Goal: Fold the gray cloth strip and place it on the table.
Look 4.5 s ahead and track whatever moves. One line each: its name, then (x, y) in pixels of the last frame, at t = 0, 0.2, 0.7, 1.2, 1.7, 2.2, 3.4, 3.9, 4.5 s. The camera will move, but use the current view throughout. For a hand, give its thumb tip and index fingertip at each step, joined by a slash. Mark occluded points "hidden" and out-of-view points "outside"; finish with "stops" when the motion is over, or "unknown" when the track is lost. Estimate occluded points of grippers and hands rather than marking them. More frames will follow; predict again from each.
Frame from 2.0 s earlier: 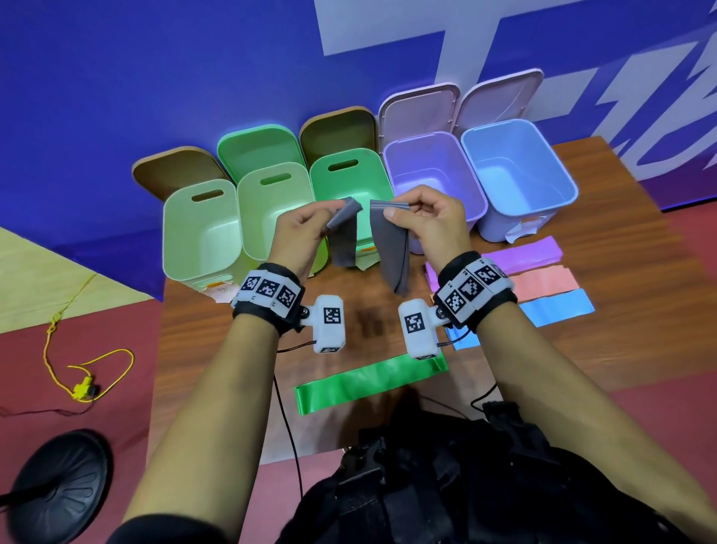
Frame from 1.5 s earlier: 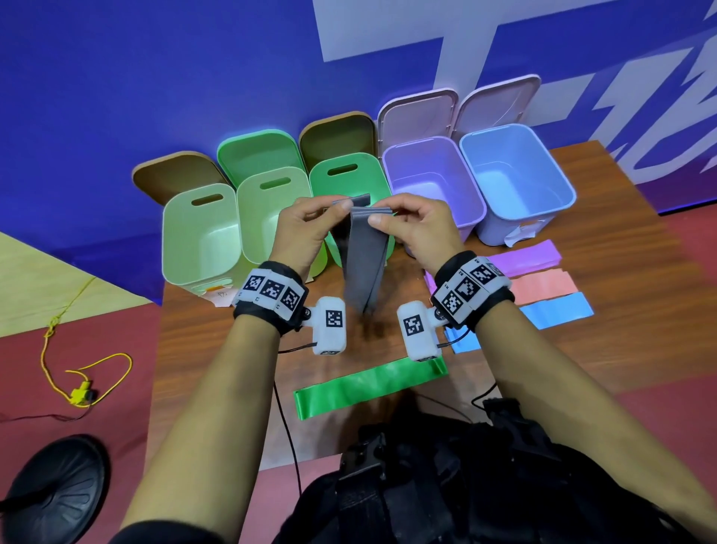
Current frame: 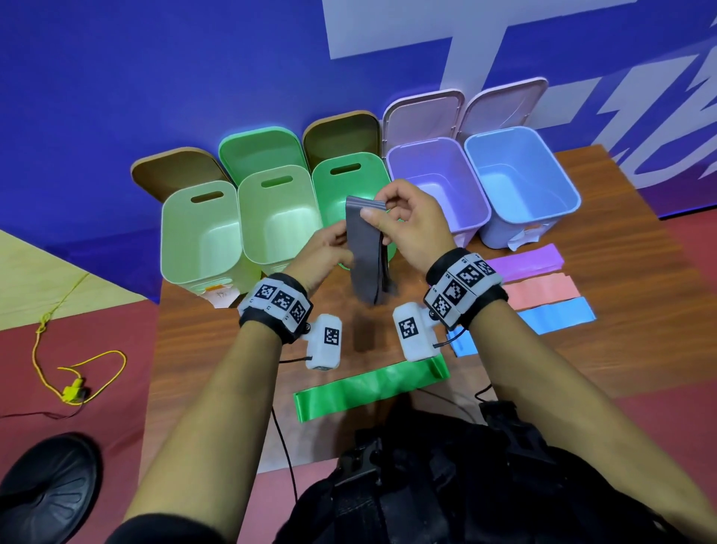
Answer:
gray cloth strips: (366, 249) (364, 250) (350, 260) (347, 245) (349, 274) (350, 293) (349, 305) stops
left hand: (352, 268)/(373, 230) (356, 282)/(370, 257) (367, 307)/(355, 281) (349, 300)/(338, 283) (324, 296)/(316, 307) (322, 311)/(302, 318) (294, 314)/(299, 310) (297, 317)/(303, 316) (294, 330)/(292, 321)
right hand: (366, 211)/(378, 207) (370, 211)/(384, 210) (365, 223)/(379, 223) (368, 212)/(382, 211) (394, 231)/(406, 235) (407, 261)/(417, 265) (413, 298)/(410, 291) (417, 307)/(407, 297) (418, 316)/(411, 308)

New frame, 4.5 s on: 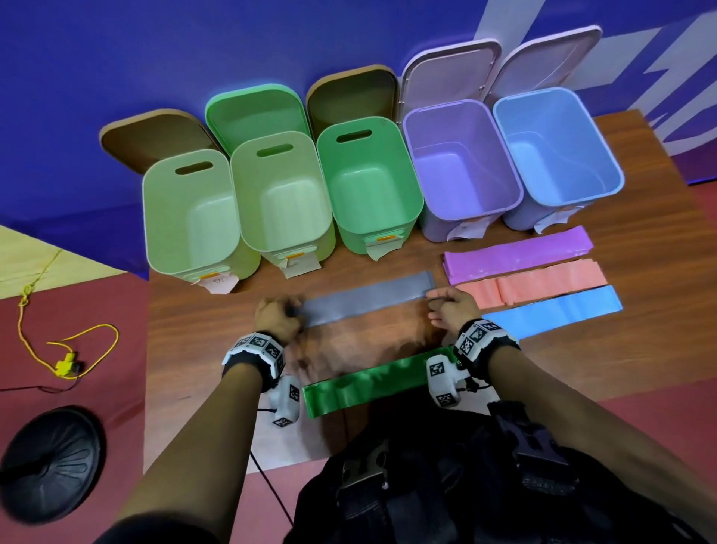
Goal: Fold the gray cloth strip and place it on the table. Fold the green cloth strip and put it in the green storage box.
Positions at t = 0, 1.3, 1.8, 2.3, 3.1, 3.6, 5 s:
gray cloth strips: (365, 298) (396, 340) stops
stack of green cloth strips: (374, 382) (386, 391) (382, 378) (373, 356) (404, 368) stops
green cloth strip: hidden hidden hidden hidden (383, 341) (386, 327) (402, 278)
left hand: (300, 320)/(298, 310) (309, 390)/(320, 392) (305, 371)/(313, 375) (301, 350)/(309, 349) (342, 341)/(344, 342) (396, 279)/(400, 283) (386, 224)/(385, 214)
right hand: (435, 306)/(427, 298) (446, 356)/(447, 337) (445, 348)/(443, 336) (433, 326)/(433, 313) (438, 331)/(436, 325) (404, 295)/(403, 291) (403, 225)/(404, 214)

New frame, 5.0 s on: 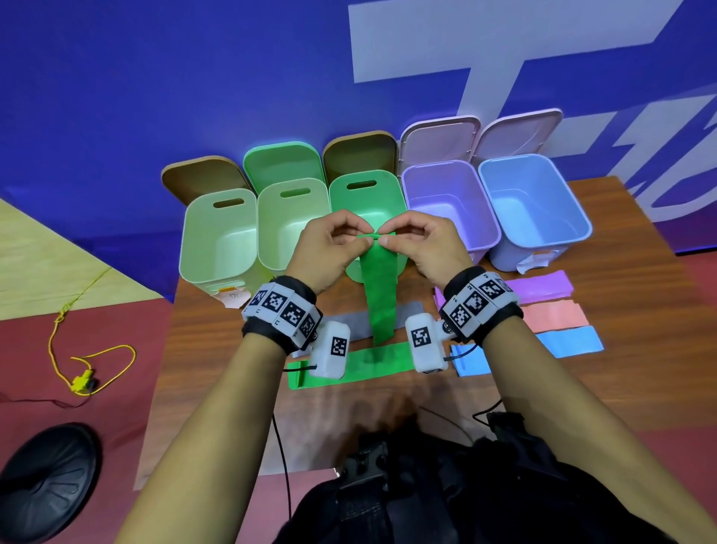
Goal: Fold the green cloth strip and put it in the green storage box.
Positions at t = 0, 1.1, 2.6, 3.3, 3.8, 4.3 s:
green cloth strip: (380, 286) (375, 270) (369, 277) (373, 275) (368, 270) (385, 272)

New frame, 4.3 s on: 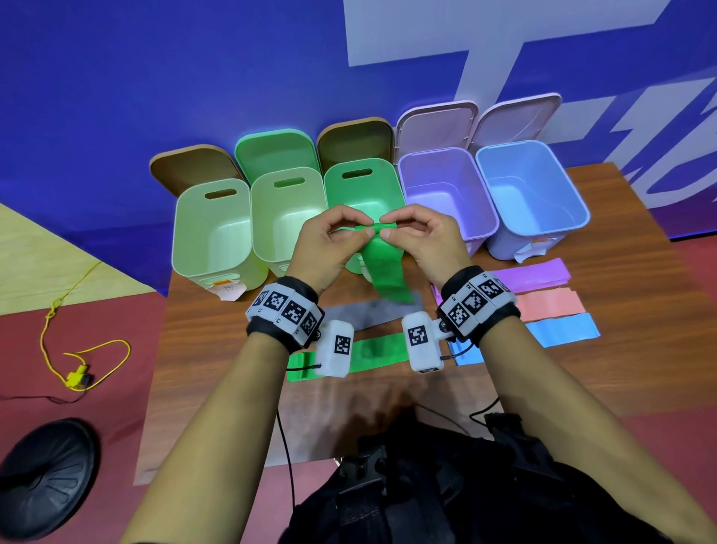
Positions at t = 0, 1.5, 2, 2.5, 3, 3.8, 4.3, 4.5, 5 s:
green cloth strip: (384, 262) (372, 256) (371, 260) (371, 252) (375, 254) (380, 241) stops

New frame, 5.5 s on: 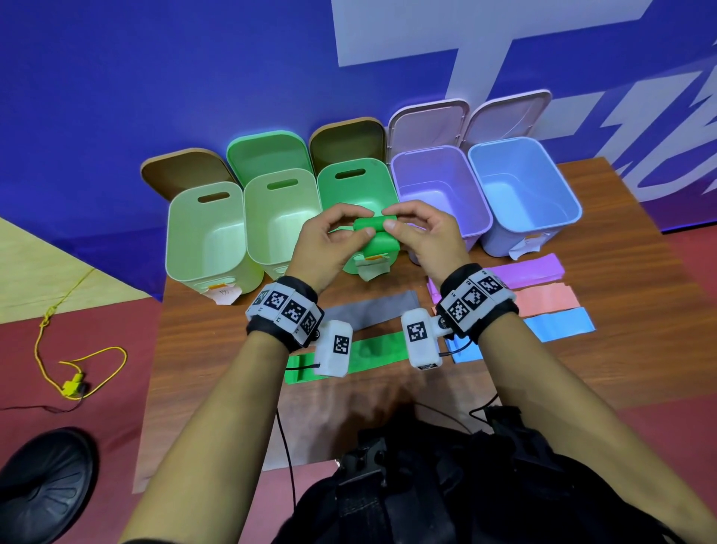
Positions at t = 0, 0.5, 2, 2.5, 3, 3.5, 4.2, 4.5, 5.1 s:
green cloth strip: (376, 233) (374, 229) (365, 224) (358, 236) (360, 246) (379, 245) stops
left hand: (372, 232)/(371, 217) (369, 228)/(369, 215) (366, 219)/(361, 217) (357, 232)/(355, 225) (353, 241)/(353, 234) (352, 246)/(356, 241) (347, 268)/(355, 266) (355, 302)/(362, 302) (398, 340)/(401, 335)
right hand: (390, 227)/(388, 218) (391, 230)/(388, 218) (374, 216)/(373, 209) (367, 229)/(364, 222) (368, 235)/(363, 229) (374, 236)/(366, 236) (371, 257)/(367, 256) (380, 296)/(374, 296) (425, 335)/(418, 329)

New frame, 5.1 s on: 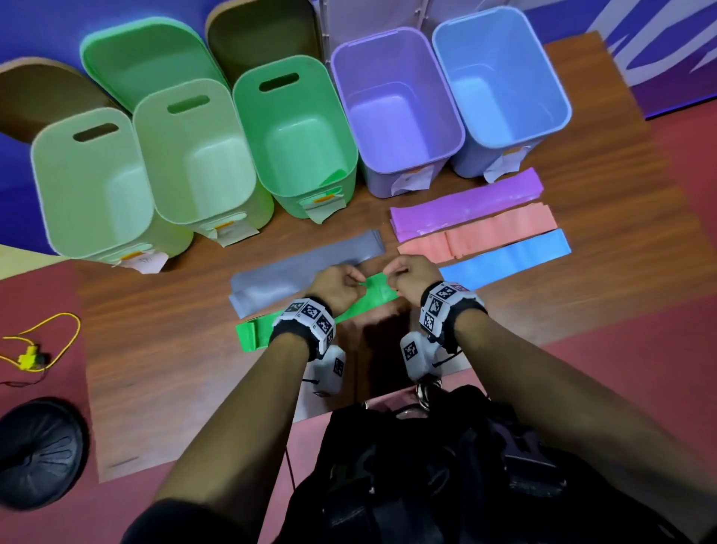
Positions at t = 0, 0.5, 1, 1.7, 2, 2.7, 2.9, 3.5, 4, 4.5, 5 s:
green cloth strip: (374, 292) (376, 291) (365, 290) (297, 270) (286, 250) (313, 254) (314, 249) (315, 254) (328, 217) (324, 241) (324, 220)
left hand: (362, 292)/(364, 286) (378, 291)/(384, 276) (369, 272)/(371, 265) (291, 222)/(291, 219) (266, 202)/(266, 191) (287, 200)/(287, 191) (293, 201)/(292, 191) (305, 199)/(299, 188) (304, 193)/(299, 178) (307, 189)/(302, 177) (304, 184)/(301, 178)
right hand: (391, 283)/(383, 277) (394, 287)/(387, 277) (374, 267)/(375, 260) (304, 217)/(296, 204) (279, 197)/(271, 188) (303, 199)/(300, 187) (310, 197)/(307, 185) (311, 199)/(310, 180) (315, 188)/(316, 174) (323, 185)/(320, 171) (322, 184)/(319, 169)

